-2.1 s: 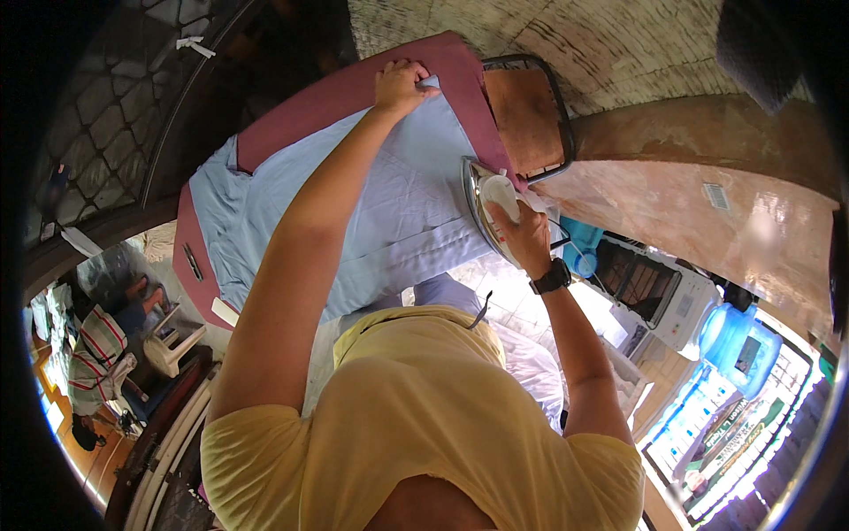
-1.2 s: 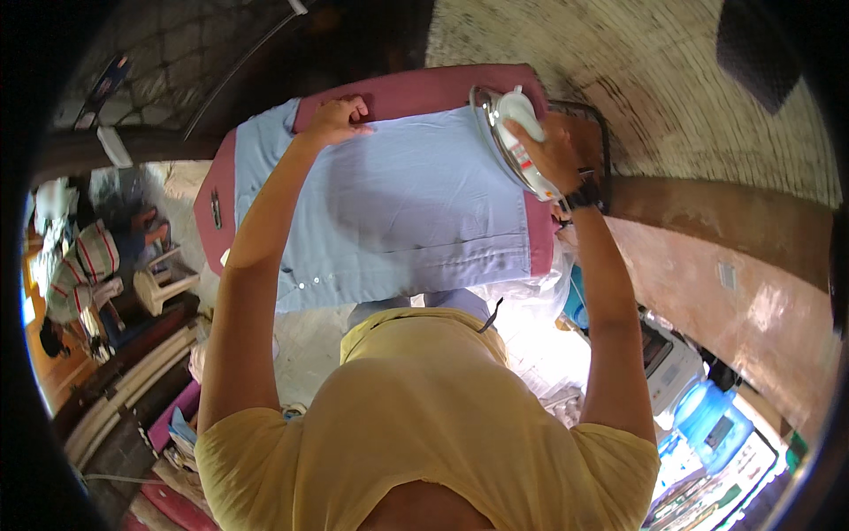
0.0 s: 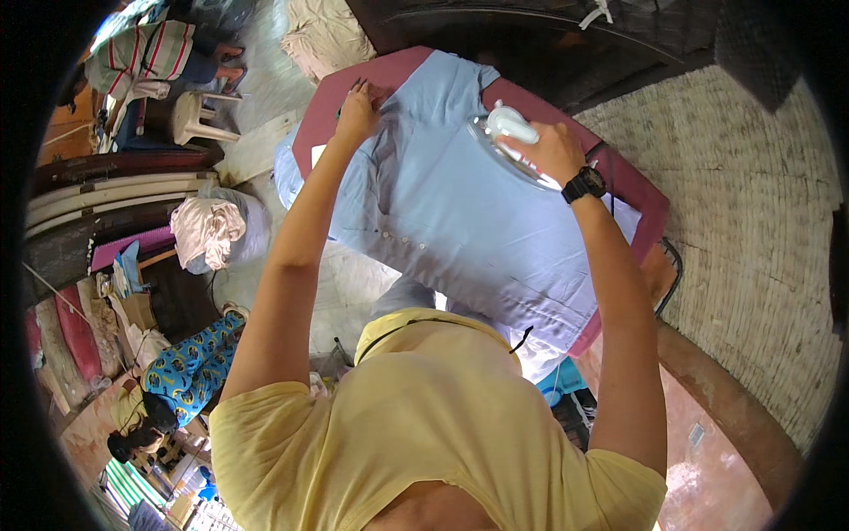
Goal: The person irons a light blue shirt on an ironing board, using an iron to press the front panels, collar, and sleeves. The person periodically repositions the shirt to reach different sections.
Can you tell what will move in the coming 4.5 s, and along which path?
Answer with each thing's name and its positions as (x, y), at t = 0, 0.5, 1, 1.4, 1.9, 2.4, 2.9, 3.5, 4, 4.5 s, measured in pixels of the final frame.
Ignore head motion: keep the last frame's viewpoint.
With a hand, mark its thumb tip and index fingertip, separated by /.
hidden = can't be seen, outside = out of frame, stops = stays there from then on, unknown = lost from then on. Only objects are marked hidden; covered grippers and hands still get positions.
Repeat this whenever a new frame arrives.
white and steel clothes iron: (513, 143) (537, 198) (431, 153) (418, 149) (415, 172) (386, 142) (437, 176) (373, 132) (368, 141) (376, 141)
light blue shirt: (458, 210) (458, 210) (480, 217) (472, 216) (450, 222) (435, 218) (432, 216) (432, 216) (417, 214) (412, 217)
left hand: (389, 102)/(383, 91) (392, 103)/(386, 93) (344, 122)/(332, 126) (364, 160)/(350, 158) (380, 119)/(375, 112) (340, 124)/(335, 119) (391, 111)/(388, 94) (356, 143)/(345, 136) (346, 152)/(334, 137) (350, 143)/(340, 147)
right hand: (503, 142)/(526, 136) (527, 201)/(542, 186) (418, 159)/(446, 142) (402, 158)/(434, 143) (405, 180)/(429, 162) (372, 142)/(401, 133) (426, 181)/(452, 172) (356, 130)/(387, 118) (352, 146)/(379, 129) (360, 146)/(387, 134)

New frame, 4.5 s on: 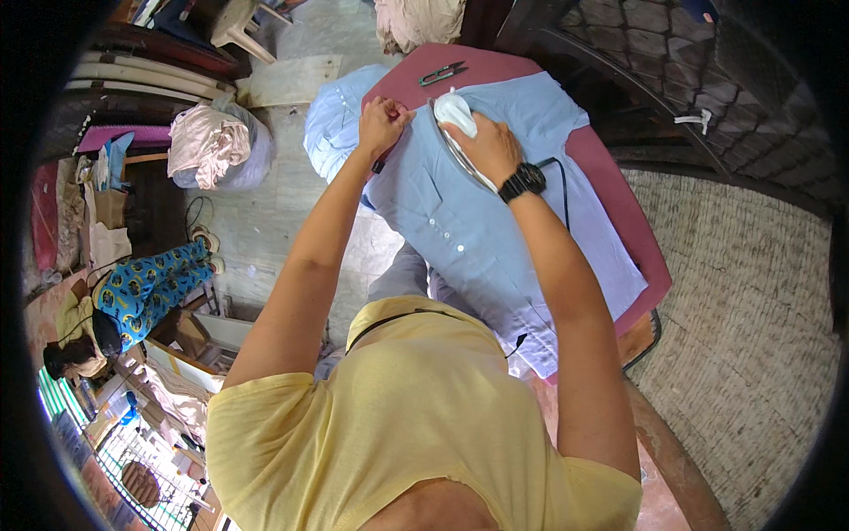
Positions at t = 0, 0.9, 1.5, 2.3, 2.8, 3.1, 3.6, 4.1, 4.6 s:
white and steel clothes iron: (459, 130) (448, 165) (423, 139) (419, 135) (439, 149) (468, 198) (462, 201) (464, 123) (606, 270)
light blue shirt: (488, 226) (485, 226) (478, 223) (466, 220) (471, 224) (498, 237) (498, 237) (504, 226) (521, 223)
left hand: (414, 117)/(401, 116) (410, 113)/(402, 115) (392, 91)/(396, 100) (364, 141)/(372, 147) (399, 153)/(360, 136) (409, 180)/(364, 126) (399, 139)/(368, 114) (419, 115)/(406, 109) (515, 116)/(525, 107)
right hand: (446, 129)/(469, 127) (438, 173)/(459, 158) (410, 144)/(437, 133) (408, 145)/(426, 123) (426, 157)/(447, 140) (459, 208)/(480, 191) (450, 213)/(472, 197) (448, 120)/(477, 124) (604, 264)/(616, 268)

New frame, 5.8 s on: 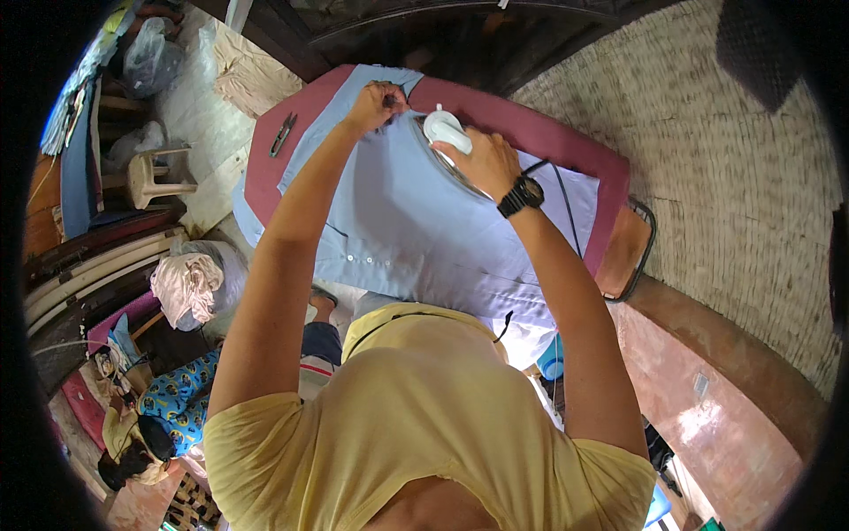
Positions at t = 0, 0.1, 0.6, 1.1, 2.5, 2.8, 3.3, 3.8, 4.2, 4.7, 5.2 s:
white and steel clothes iron: (451, 146) (451, 147) (458, 153) (562, 191) (542, 246) (496, 242) (526, 257) (521, 261) (413, 239) (386, 229) (517, 218)
light blue shirt: (424, 210) (425, 210) (432, 213) (445, 209) (431, 191) (431, 187) (432, 188) (430, 184) (428, 175) (434, 171) (440, 201)
left hand: (405, 107)/(400, 103) (405, 108)/(400, 105) (403, 108)/(397, 104) (424, 149)/(443, 132) (298, 171)/(276, 161) (293, 168)/(275, 161) (296, 170)/(278, 164) (296, 172)/(282, 167) (295, 169)/(281, 165) (297, 176)/(280, 172) (411, 194)/(411, 175)
right hand: (439, 149)/(468, 142) (438, 151)/(466, 146) (442, 159)/(469, 152) (553, 196)/(573, 182) (557, 240)/(556, 239) (511, 237)/(517, 238) (544, 251)/(546, 253) (536, 257)/(538, 258) (402, 255)/(432, 231) (369, 248)/(392, 222) (509, 206)/(524, 211)

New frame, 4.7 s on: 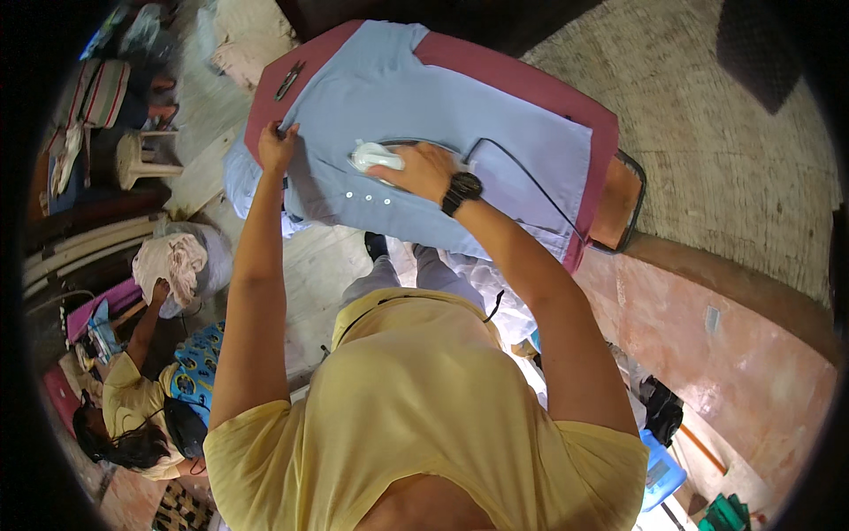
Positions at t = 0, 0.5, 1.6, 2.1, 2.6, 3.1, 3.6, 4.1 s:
white and steel clothes iron: (390, 161) (518, 155) (584, 170) (587, 176) (566, 209) (510, 182) (382, 143) (317, 113)
light blue shirt: (427, 135) (435, 160) (435, 160) (435, 160) (435, 160) (413, 147) (417, 147) (424, 146)
left hand: (296, 126)/(279, 124) (414, 132)/(415, 113) (473, 157)/(470, 123) (472, 157)/(470, 124) (464, 147)/(465, 124) (267, 137)/(259, 137) (296, 123)/(288, 128) (284, 129)/(281, 129)
right hand: (373, 175)/(395, 158) (511, 140)/(522, 152) (595, 149)/(594, 177) (599, 153)/(604, 174) (565, 209)/(574, 212) (528, 166)/(529, 184) (369, 145)/(396, 133) (296, 114)/(335, 109)

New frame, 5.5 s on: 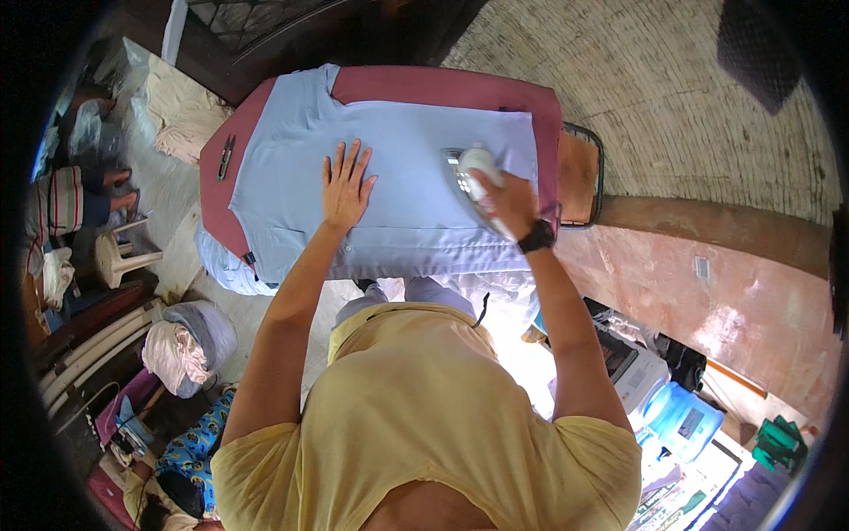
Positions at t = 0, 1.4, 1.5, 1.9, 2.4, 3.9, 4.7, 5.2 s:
white and steel clothes iron: (480, 186) (539, 180) (539, 170) (506, 189) (370, 153) (360, 201) (581, 180) (584, 187)
left hand: (372, 175)/(368, 149) (413, 174)/(410, 146) (413, 174)/(410, 147) (377, 165)/(378, 147) (294, 189)/(289, 173) (266, 236)/(260, 223) (411, 194)/(420, 179) (397, 222)/(404, 209)
right hand: (474, 176)/(488, 185) (548, 156)/(556, 163) (547, 145)/(554, 161) (505, 191)/(518, 186) (355, 151)/(383, 149) (348, 214)/(364, 189) (587, 153)/(600, 176) (589, 173)/(601, 179)

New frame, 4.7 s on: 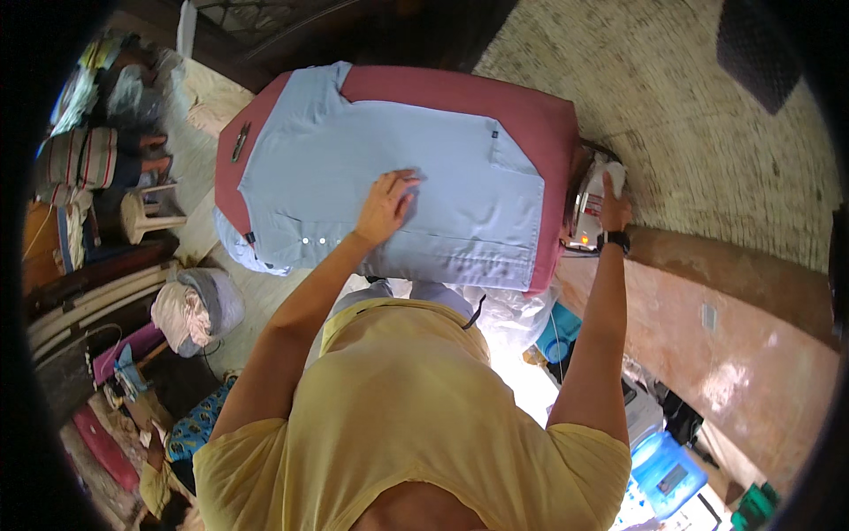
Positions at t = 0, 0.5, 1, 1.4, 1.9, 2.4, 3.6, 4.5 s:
light blue shirt: (391, 179) (391, 179) (384, 182) (381, 183) (310, 215) (290, 190) (245, 68) (347, 213)
left hand: (408, 197)/(417, 182) (390, 223)/(398, 210) (408, 248)/(410, 239) (459, 285)/(466, 273) (390, 287)/(355, 268) (286, 263)/(311, 247) unknown
right hand: (603, 173)/(618, 200) (603, 195)/(617, 203) (523, 173)/(525, 155) (507, 150)/(496, 148) (173, 273)/(155, 275) (62, 367)/(53, 357) unknown

